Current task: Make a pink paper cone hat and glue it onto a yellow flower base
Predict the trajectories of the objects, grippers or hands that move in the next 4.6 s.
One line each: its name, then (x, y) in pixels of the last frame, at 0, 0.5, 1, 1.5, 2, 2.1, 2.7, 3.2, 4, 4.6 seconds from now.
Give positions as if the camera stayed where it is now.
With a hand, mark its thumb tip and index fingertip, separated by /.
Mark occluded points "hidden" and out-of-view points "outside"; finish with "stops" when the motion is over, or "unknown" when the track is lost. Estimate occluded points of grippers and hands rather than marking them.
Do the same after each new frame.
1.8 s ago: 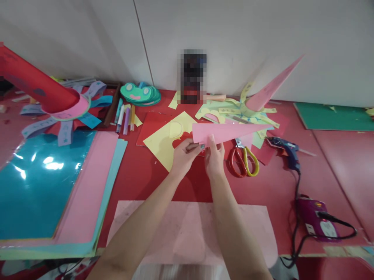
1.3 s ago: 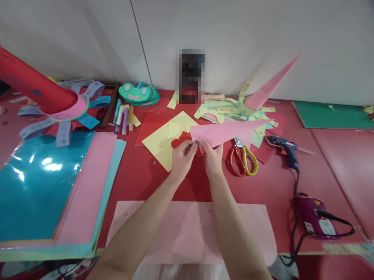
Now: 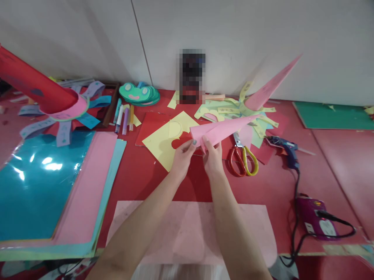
left hand: (197, 140)/(203, 141) (197, 141)/(198, 138) (198, 141)/(197, 139) (198, 141)/(197, 141) (197, 140)/(195, 144) (196, 141)/(194, 143) (200, 141)/(198, 144) (200, 141)/(197, 146) (192, 139)/(193, 149) (195, 138)/(193, 151)

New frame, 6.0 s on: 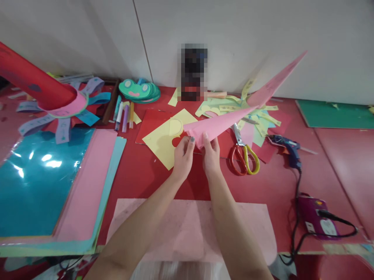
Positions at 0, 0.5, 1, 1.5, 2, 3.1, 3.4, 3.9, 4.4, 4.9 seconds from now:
left hand: (195, 137)/(196, 146) (200, 139)/(197, 145) (196, 137)/(193, 146) (192, 134)/(192, 140) (200, 142)/(198, 148) (199, 138)/(198, 142) (199, 137)/(199, 144) (197, 137)/(196, 146) stops
right hand: (206, 134)/(203, 127) (204, 134)/(203, 129) (205, 135)/(203, 129) (206, 135)/(204, 130) (211, 132)/(210, 128) (207, 133)/(213, 126) (204, 134)/(210, 126) (201, 136)/(208, 127) stops

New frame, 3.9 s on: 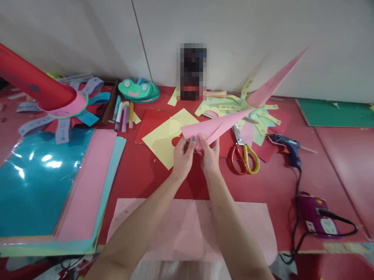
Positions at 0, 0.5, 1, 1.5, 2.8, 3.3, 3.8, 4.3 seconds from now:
left hand: (196, 136)/(195, 145) (195, 136)/(194, 146) (194, 136)/(193, 146) (192, 138)/(192, 148) (196, 138)/(196, 149) (206, 146)/(204, 151) (204, 143)/(202, 147) (199, 141)/(198, 149)
right hand: (201, 135)/(207, 127) (200, 136)/(207, 126) (198, 136)/(206, 126) (199, 135)/(204, 128) (212, 132)/(211, 130) (217, 131)/(209, 130) (214, 131)/(212, 128) (213, 131)/(212, 128)

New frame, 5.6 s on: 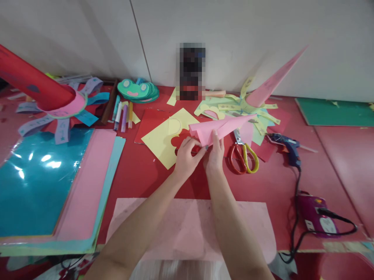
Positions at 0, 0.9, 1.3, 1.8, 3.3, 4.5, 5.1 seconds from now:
plain pink paper cone: (213, 130) (202, 126) (212, 129) (212, 128) (212, 127) (213, 129) (216, 131)
left hand: (204, 146)/(202, 149) (191, 134)/(191, 141) (205, 143)/(205, 146) (198, 141)/(199, 150) (191, 138)/(189, 142) (199, 141)/(199, 148) (208, 150)/(208, 158)
right hand: (215, 131)/(213, 128) (207, 131)/(204, 127) (211, 131)/(210, 131) (204, 133)/(210, 127) (203, 134)/(212, 124) (218, 129)/(207, 127) (225, 128)/(207, 127)

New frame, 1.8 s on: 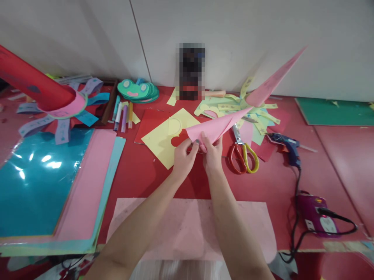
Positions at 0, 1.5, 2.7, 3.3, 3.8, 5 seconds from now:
left hand: (198, 141)/(199, 150) (191, 138)/(189, 142) (199, 141)/(199, 148) (208, 150)/(208, 158) (212, 150)/(208, 151) (191, 140)/(209, 153)
right hand: (204, 133)/(210, 127) (203, 134)/(212, 124) (217, 129)/(207, 127) (225, 128)/(207, 127) stops

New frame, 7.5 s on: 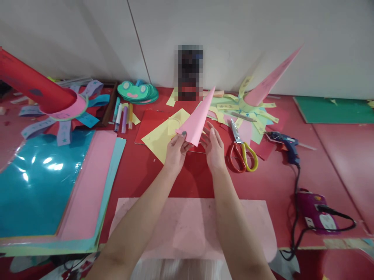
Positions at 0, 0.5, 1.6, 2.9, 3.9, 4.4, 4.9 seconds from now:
plain pink paper cone: (196, 122) (201, 123) (202, 120) (217, 128) (203, 126) (194, 119) (180, 82)
scissors with red and yellow handles: (239, 144) (239, 144) (239, 144) (239, 144) (240, 142) (212, 142) (198, 149)
left hand: (186, 132)/(187, 135) (197, 138)/(196, 135) (187, 133)/(190, 140) (206, 146)/(201, 149) (194, 140)/(194, 143) (187, 132)/(187, 137) (170, 98)/(172, 104)
right hand: (212, 129)/(206, 122) (201, 132)/(198, 128) (200, 134)/(199, 122) (214, 129)/(204, 128) (239, 155)/(242, 152) (202, 141)/(207, 145) (191, 149)/(188, 152)

